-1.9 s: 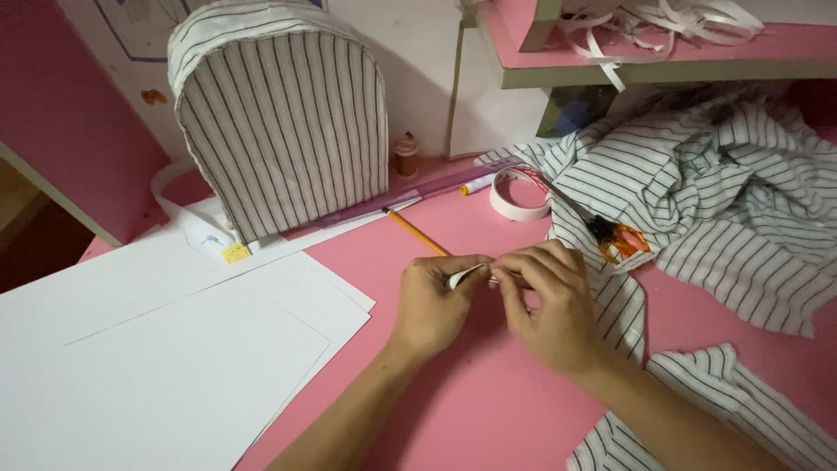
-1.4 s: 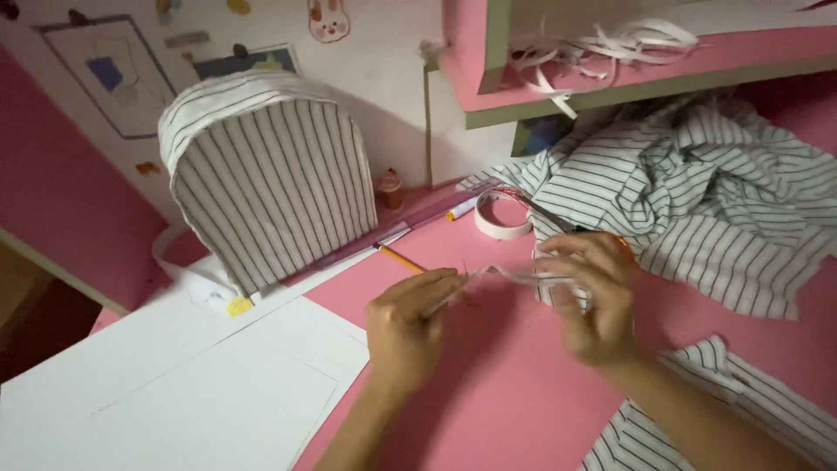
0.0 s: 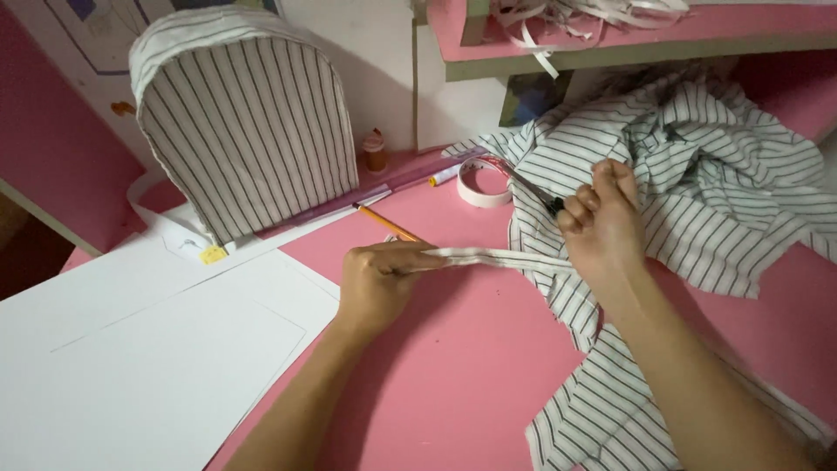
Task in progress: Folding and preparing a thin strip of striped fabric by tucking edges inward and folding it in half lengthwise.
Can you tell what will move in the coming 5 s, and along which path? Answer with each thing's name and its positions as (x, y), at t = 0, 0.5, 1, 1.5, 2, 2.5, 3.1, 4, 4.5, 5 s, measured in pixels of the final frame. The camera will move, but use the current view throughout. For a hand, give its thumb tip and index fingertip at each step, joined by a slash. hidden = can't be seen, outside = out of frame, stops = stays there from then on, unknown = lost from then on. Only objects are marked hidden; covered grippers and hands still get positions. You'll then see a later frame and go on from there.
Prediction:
thin striped fabric strip: (479, 256) (471, 274) (457, 277) (464, 294) (459, 292) (472, 280) (440, 274) (431, 294) (431, 294) (425, 299)
sewing needle with thread: hidden hidden hidden (464, 282) (478, 239) (502, 207) (509, 208) hidden hidden hidden
left hand: (426, 264)/(446, 261) (429, 281)/(434, 274) (421, 265)/(427, 282) (440, 270)/(458, 264) (443, 282)/(459, 279) (420, 275)/(430, 273) (328, 291)/(329, 272) (500, 202)/(502, 199) (270, 204)/(279, 201) (210, 234)/(215, 239)
right hand: (608, 165)/(602, 171) (633, 161)/(629, 167) (480, 261)/(494, 230) (474, 287)/(475, 299) (486, 246)/(491, 257) (509, 206)/(515, 222) (513, 205)/(513, 218) (576, 173)/(520, 167) (481, 232)/(465, 218) (453, 285)/(446, 252)

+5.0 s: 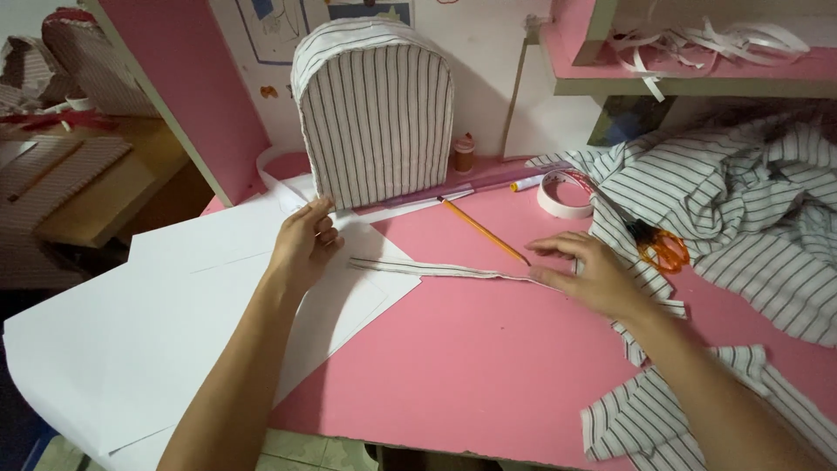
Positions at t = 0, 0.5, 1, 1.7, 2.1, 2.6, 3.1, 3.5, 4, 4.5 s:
thin striped fabric strip: (510, 277) (508, 275) (509, 275) (518, 264) (502, 247) (479, 202) (466, 181) (452, 179) (453, 183) (426, 175)
orange-handled scissors: (640, 230) (640, 230) (640, 230) (640, 235) (657, 185) (554, 220) (525, 242) (515, 243) (518, 246) (501, 271)
sewing needle with thread: hidden (311, 229) (314, 236) (348, 263) stops
left hand: (327, 200)/(330, 205) (306, 201)/(314, 207) (311, 233)/(301, 240) (449, 263)/(518, 260) (468, 259)/(469, 264) (471, 216)/(473, 219) (460, 206)/(463, 207) (451, 203)/(455, 204) (451, 203)/(454, 205) (428, 197)/(428, 196)
right hand: (528, 278)/(526, 247) (527, 292)/(518, 267) (529, 293)/(522, 271) (643, 253)/(662, 236) (642, 216)/(663, 194) (576, 253)/(573, 205) (534, 270)/(546, 226) (518, 266)/(532, 232) (533, 265)/(530, 233) (497, 309)/(506, 259)

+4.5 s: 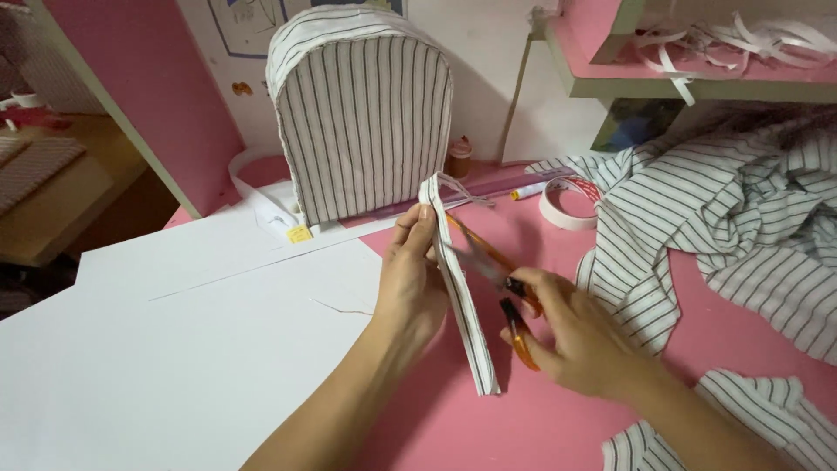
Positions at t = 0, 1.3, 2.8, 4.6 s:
thin striped fabric strip: (432, 192) (439, 192) (425, 189) (398, 262)
orange-handled scissors: (509, 293) (501, 293) (496, 308) (534, 275)
left hand: (429, 213)/(428, 211) (439, 214)/(441, 216) (422, 207)/(422, 207) (340, 454)/(351, 416)
right hand: (506, 337)/(514, 279) (530, 323)/(516, 281) (505, 341)/(490, 298) (522, 295)/(521, 282)

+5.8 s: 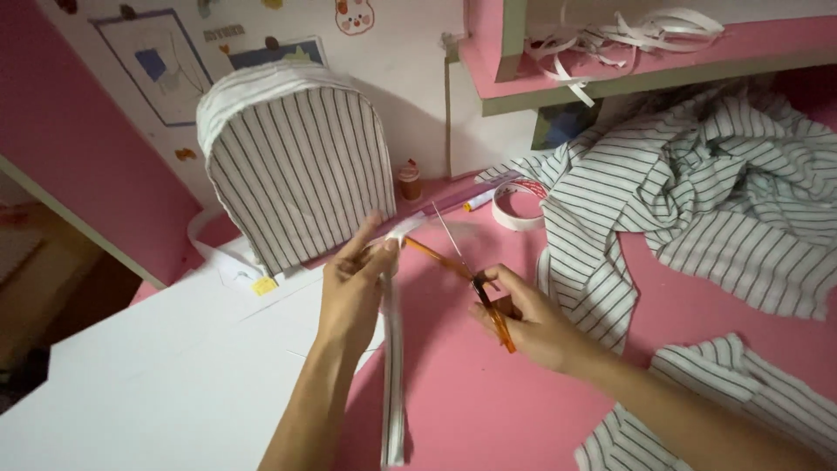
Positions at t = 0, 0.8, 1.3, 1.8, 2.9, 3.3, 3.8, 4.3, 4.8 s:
thin striped fabric strip: (392, 251) (447, 282) (453, 284) (434, 290) (445, 289) (451, 293) (451, 297) (445, 303) (440, 303)
orange-handled scissors: (479, 285) (473, 301) (474, 302) (469, 301) (472, 307) (475, 307) (471, 304) (472, 303) (508, 260)
left hand: (392, 241)/(383, 221) (441, 268)/(417, 231) (446, 267)/(420, 235) (439, 269)/(410, 229) (421, 258)/(415, 246) (425, 261)/(420, 252) (425, 260)/(420, 251) (417, 261)/(382, 215) (413, 257)/(383, 215)
right hand: (471, 310)/(470, 295) (461, 331)/(462, 303) (459, 329)/(457, 300) (465, 328)/(461, 294) (465, 336)/(468, 306) (467, 332)/(467, 300) (457, 322)/(454, 299) (466, 332)/(458, 291) (501, 289)/(500, 249)

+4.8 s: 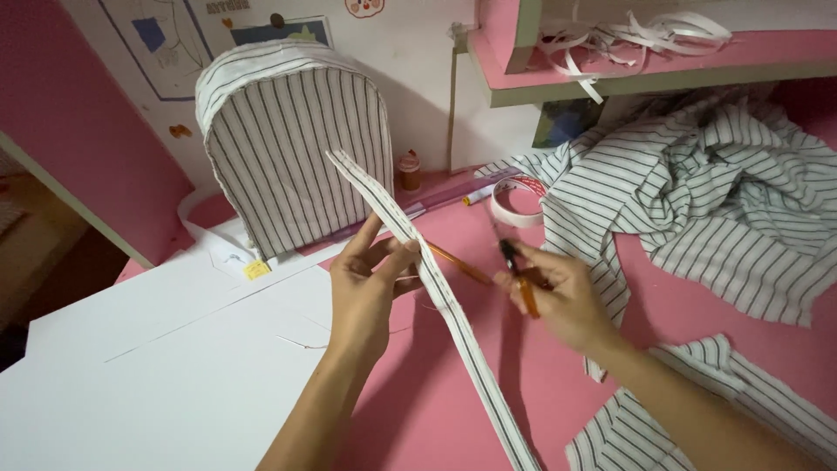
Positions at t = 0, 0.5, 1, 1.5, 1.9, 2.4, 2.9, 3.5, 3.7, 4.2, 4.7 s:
thin striped fabric strip: (439, 293) (441, 272) (431, 281) (441, 302) (473, 291) (547, 226) (571, 223) (520, 270) stops
orange-handled scissors: (509, 254) (656, 89) (651, 126) (591, 257) (598, 268) stops
sewing needle with thread: (299, 344) (299, 344) (299, 344) (299, 344) (299, 344) (293, 277) (288, 219) (375, 246) (405, 255) (482, 278) (476, 297)
left hand: (414, 246)/(384, 202) (424, 247)/(403, 190) (407, 248)/(379, 203) (417, 250)/(398, 206) (459, 263)/(467, 257) (353, 245)/(356, 257) (291, 215)/(298, 244) (471, 261)/(479, 298) (467, 281)/(475, 310) (466, 298)/(483, 272) (476, 327)/(479, 316)
right hand: (499, 283)/(500, 243) (641, 102)/(620, 139) (623, 183)/(614, 153) (586, 259)/(575, 221) (467, 300)/(465, 297) (551, 215)/(562, 232) (587, 212)/(589, 224) (477, 296)/(464, 259) (476, 311)/(465, 284) (494, 275)/(485, 285) (484, 288)/(484, 299)

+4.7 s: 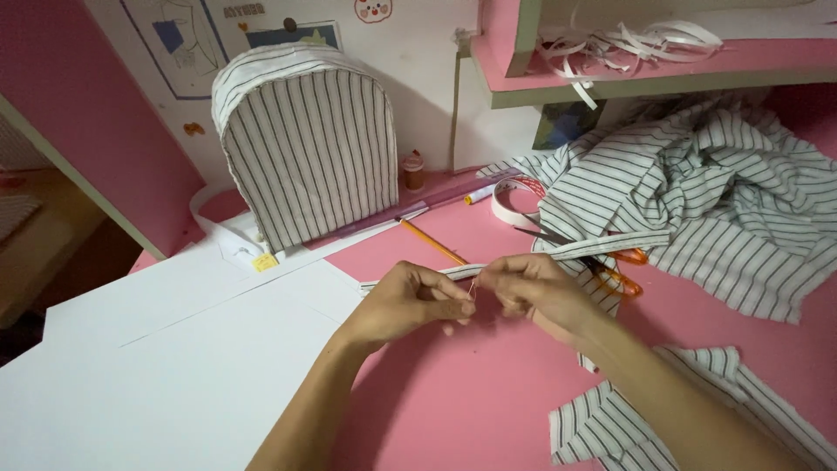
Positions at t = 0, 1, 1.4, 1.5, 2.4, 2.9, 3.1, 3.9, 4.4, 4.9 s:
sewing needle with thread: (472, 287) (426, 241) (414, 231) (426, 238) (437, 248) (400, 217) (394, 217) (445, 263) (478, 257) (467, 271)
left hand: (472, 314)/(475, 305) (421, 232)/(424, 235) (420, 236)/(421, 242) (435, 247)/(435, 253) (446, 248)/(454, 254) (394, 222)/(403, 219) (379, 217)/(386, 213) (466, 264)/(471, 259) (463, 285)/(472, 278) (466, 290)/(471, 281)
right hand: (480, 278)/(480, 289) (482, 305)/(485, 305) (504, 266)/(511, 233) (515, 249)/(513, 221) (481, 278)/(475, 279) (485, 277)/(476, 284) (481, 274)/(465, 284) (469, 293)/(465, 296) (481, 278)/(477, 279) (471, 278)/(466, 283)

